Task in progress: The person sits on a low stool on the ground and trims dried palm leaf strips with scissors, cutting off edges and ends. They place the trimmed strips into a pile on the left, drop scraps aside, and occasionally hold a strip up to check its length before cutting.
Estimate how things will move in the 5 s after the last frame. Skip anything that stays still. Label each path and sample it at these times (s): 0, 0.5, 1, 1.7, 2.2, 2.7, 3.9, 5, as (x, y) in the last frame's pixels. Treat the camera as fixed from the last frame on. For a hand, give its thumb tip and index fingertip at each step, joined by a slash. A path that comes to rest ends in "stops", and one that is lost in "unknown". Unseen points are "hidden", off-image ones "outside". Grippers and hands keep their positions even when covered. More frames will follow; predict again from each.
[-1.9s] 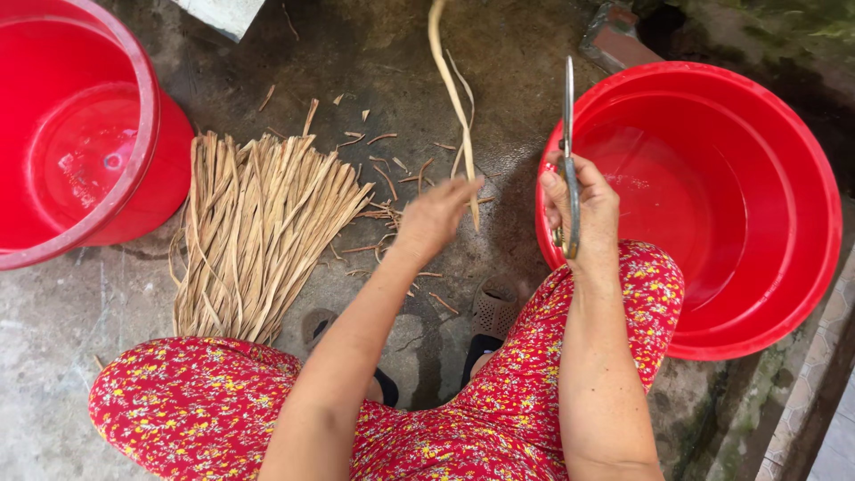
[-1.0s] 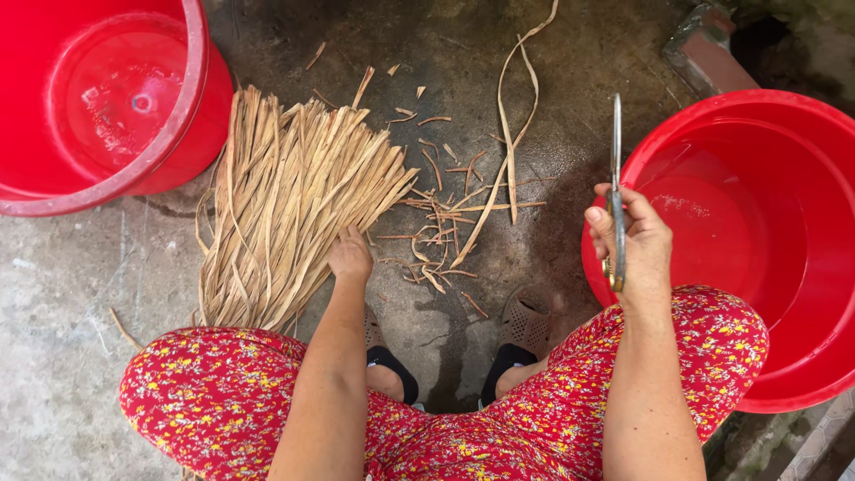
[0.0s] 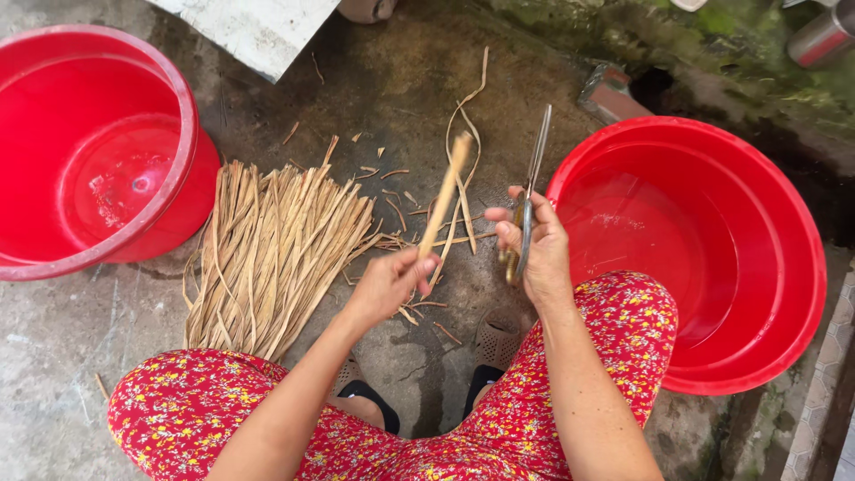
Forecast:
large metal scissors: (528, 195) (488, 203) (485, 218) (452, 245) (448, 250) (444, 244) (454, 304) (448, 245)
dried palm strip: (430, 238) (458, 240) (458, 241) (420, 278) (419, 284) (412, 300) (328, 238) (366, 256)
left hand: (429, 262)/(436, 260) (457, 271)/(443, 244) (457, 264)/(449, 251) (423, 232)/(417, 220) (419, 230)/(420, 225) (418, 226)/(419, 225) (251, 182)/(261, 166) (376, 257)/(381, 252)
right hand: (495, 225)/(509, 194) (459, 244)/(468, 202) (457, 253)/(473, 208) (439, 287)/(449, 231) (433, 291)/(441, 233) (432, 284)/(438, 242) (454, 321)/(443, 297) (437, 276)/(436, 248)

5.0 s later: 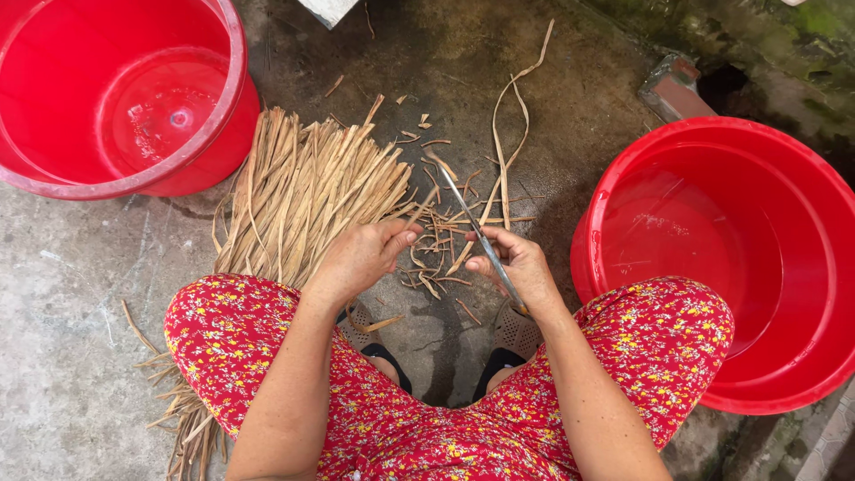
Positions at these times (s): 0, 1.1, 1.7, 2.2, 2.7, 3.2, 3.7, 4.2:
large metal scissors: (481, 235) (595, 117) (603, 209) (555, 200) (551, 183) (554, 198) (570, 183) (567, 205)
dried palm strip: (401, 234) (531, 140) (504, 156) stops
dried palm strip: hidden hidden hidden (367, 261) (371, 268) (370, 276) (449, 207) (505, 260)
dried palm strip: hidden hidden hidden (384, 259) (391, 284) (396, 303) stops
left hand: (413, 236)/(416, 232) (349, 174)/(348, 158) (362, 271)/(354, 260) (365, 267)/(354, 264) (401, 236)/(394, 218) (375, 292)/(367, 276) (445, 227)/(440, 208) (486, 285)/(483, 257)
right hand: (466, 264)/(468, 236) (578, 145)/(597, 121) (586, 238)/(602, 204) (547, 232)/(561, 199) (532, 207)/(541, 182) (535, 219)/(546, 195) (544, 207)/(560, 181) (524, 240)/(548, 201)

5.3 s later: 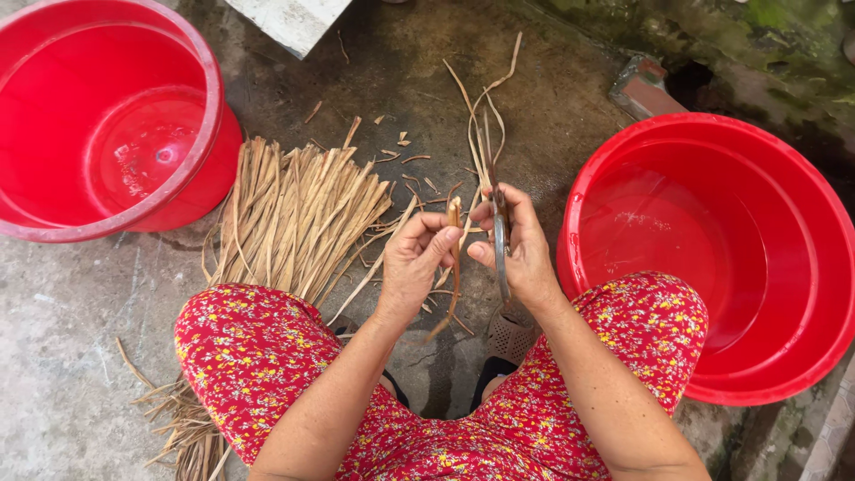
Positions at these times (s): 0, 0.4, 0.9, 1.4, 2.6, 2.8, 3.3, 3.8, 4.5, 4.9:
large metal scissors: (497, 203) (455, 235) (454, 239) (461, 228) (501, 213) (503, 213) (474, 219) (419, 277) (571, 118) (615, 145)
dried palm strip: (456, 267) (439, 272) (439, 274) (438, 270) (383, 266) (370, 257) (401, 244) (361, 243) (502, 148) (507, 162)
left hand: (454, 232)/(456, 227) (427, 218)/(429, 215) (425, 218)/(427, 220) (424, 215)/(423, 216) (324, 196)/(346, 192) (366, 213)/(383, 212) (402, 253)/(414, 258) (335, 215)/(362, 214) (372, 227)/(369, 216) (400, 288)/(391, 269)
right hand: (466, 248)/(488, 191) (439, 279)/(456, 217) (436, 276)/(454, 224) (439, 271)/(451, 223) (498, 246)/(503, 203) (495, 244)/(503, 197) (470, 248)/(467, 217) (408, 307)/(405, 260) (549, 136)/(567, 114) (586, 167)/(608, 136)

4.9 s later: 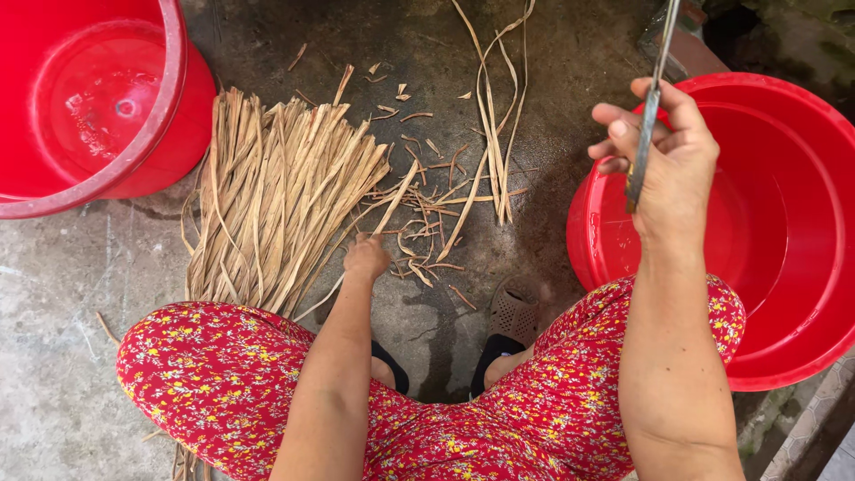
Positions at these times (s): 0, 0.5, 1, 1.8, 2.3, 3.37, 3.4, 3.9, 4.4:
large metal scissors: (653, 96) (602, 113) (565, 132) (479, 186) (451, 215) (454, 201) (453, 200) (571, 156) (482, 211)
dried palm strip: (375, 235) (449, 187) (633, 390) hidden hidden (388, 423) (379, 409) (365, 366) (137, 474)
left hand: (395, 249)/(384, 228) (441, 193)/(444, 180) (466, 245)/(470, 237) (420, 197)/(411, 173) (408, 194)/(404, 180) (426, 197)/(421, 186) (429, 197)/(426, 185) (381, 159)/(399, 153) (302, 165)/(314, 151)
right hand: (616, 123)/(644, 85) (571, 145)/(592, 112) (521, 176)/(541, 131) (458, 232)/(470, 175) (434, 266)/(446, 197) (439, 244)/(443, 200) (438, 240)/(443, 199) (528, 210)/(526, 167) (467, 238)/(459, 188)

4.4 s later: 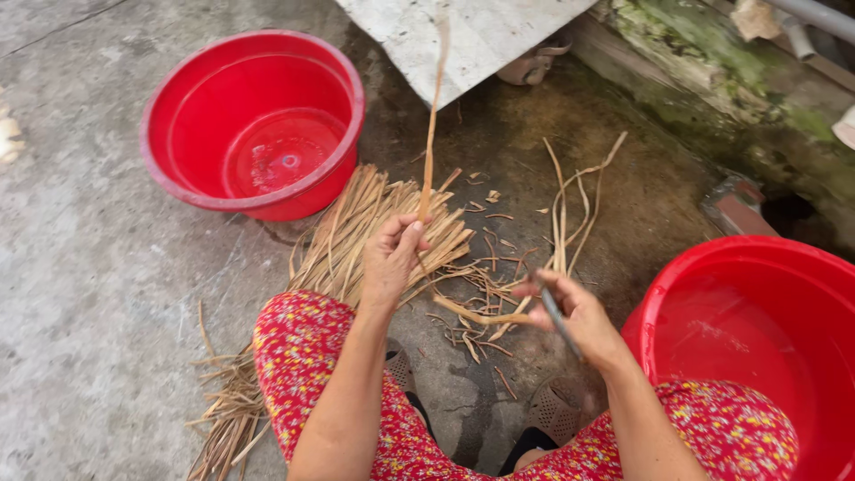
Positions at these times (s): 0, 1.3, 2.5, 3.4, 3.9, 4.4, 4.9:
large metal scissors: (546, 297) (545, 278) (567, 249) (647, 266) (613, 256) (652, 260) (576, 268)
dried palm strip: (427, 278) (465, 278) (552, 229) hidden hidden hidden hidden
dried palm strip: hidden hidden hidden hidden (501, 261) (541, 327) (507, 343)
left hand: (418, 224)/(428, 217) (442, 296)/(446, 302) (412, 244)/(414, 231) (428, 287)/(420, 276) (506, 260)/(506, 246) (522, 323)/(532, 308) (531, 305)/(536, 275)
right hand: (530, 315)/(530, 275) (530, 296)/(533, 276) (559, 258)/(566, 238) (624, 289)/(643, 263) (595, 274)/(609, 252) (598, 281)/(621, 254) (542, 298)/(565, 261)

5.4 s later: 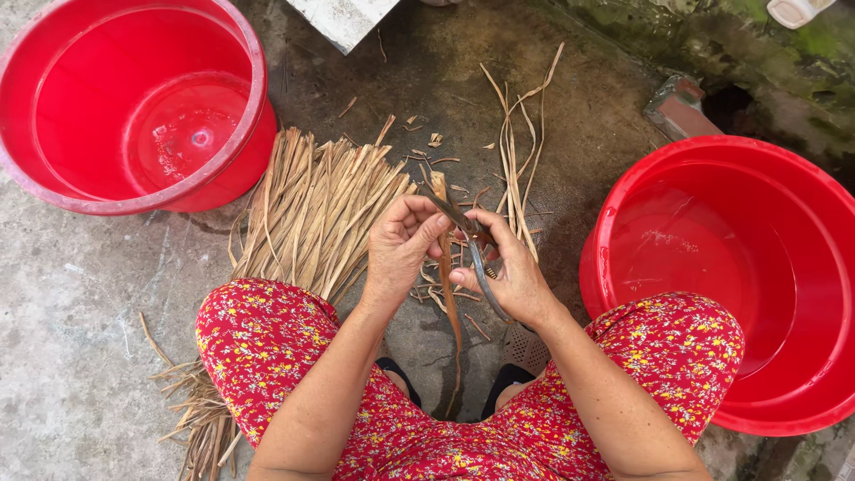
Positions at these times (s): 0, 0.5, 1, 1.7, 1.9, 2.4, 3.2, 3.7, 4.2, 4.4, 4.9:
large metal scissors: (470, 231) (466, 232) (471, 225) (573, 182) (549, 176) (664, 153) (476, 222) (427, 270) (539, 163) (591, 147) (616, 171)
dried palm strip: (449, 294) (454, 296) (458, 285) (442, 227) (423, 236) (393, 278) (397, 298) (375, 232) (511, 148) (521, 162) (521, 162)
left hand: (441, 218)/(437, 210) (445, 218)/(440, 216) (448, 222)/(446, 212) (350, 186)/(365, 177) (358, 195)/(372, 189) (379, 223)/(388, 225) (423, 259)/(422, 263) (344, 195)/(361, 186) (333, 196)/(325, 177) (351, 201)/(342, 187) (370, 240)/(360, 220)
right hand: (451, 279)/(469, 214) (452, 272)/(464, 223) (454, 253)/(461, 218) (538, 205)/(547, 177) (529, 209)/(556, 169) (620, 171)/(650, 146) (468, 251)/(476, 222) (420, 288)/(422, 255) (527, 178)/(542, 156) (559, 157)/(582, 146) (583, 199)/(603, 171)

